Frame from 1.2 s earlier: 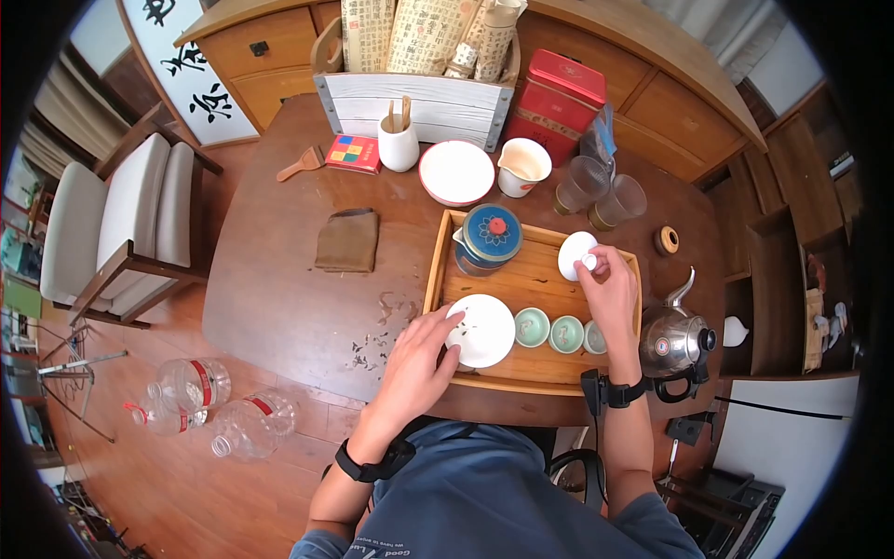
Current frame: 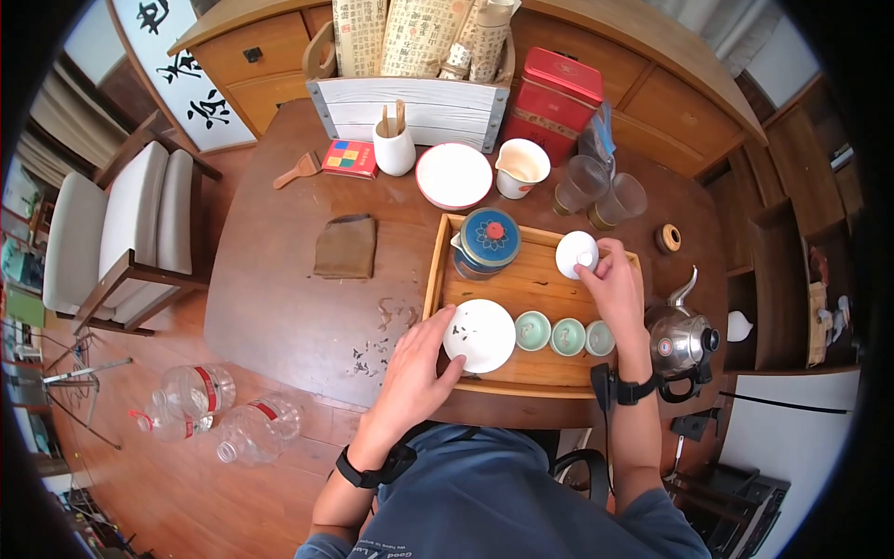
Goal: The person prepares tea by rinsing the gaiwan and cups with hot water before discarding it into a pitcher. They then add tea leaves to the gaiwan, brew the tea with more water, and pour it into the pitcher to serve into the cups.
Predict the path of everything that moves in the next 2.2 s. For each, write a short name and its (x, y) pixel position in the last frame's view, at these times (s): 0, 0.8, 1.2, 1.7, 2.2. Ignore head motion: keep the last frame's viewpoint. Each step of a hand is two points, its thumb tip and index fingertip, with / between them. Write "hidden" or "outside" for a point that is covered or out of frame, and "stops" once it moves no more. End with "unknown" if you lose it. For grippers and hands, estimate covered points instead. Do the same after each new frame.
white gaiwan lid: (577, 254) (581, 253) (579, 255) (558, 273) (464, 333)
right hand: (579, 268)/(596, 253) (497, 366)/(504, 307) (586, 268)/(596, 251) (568, 277)/(571, 265) (472, 342)/(476, 321)

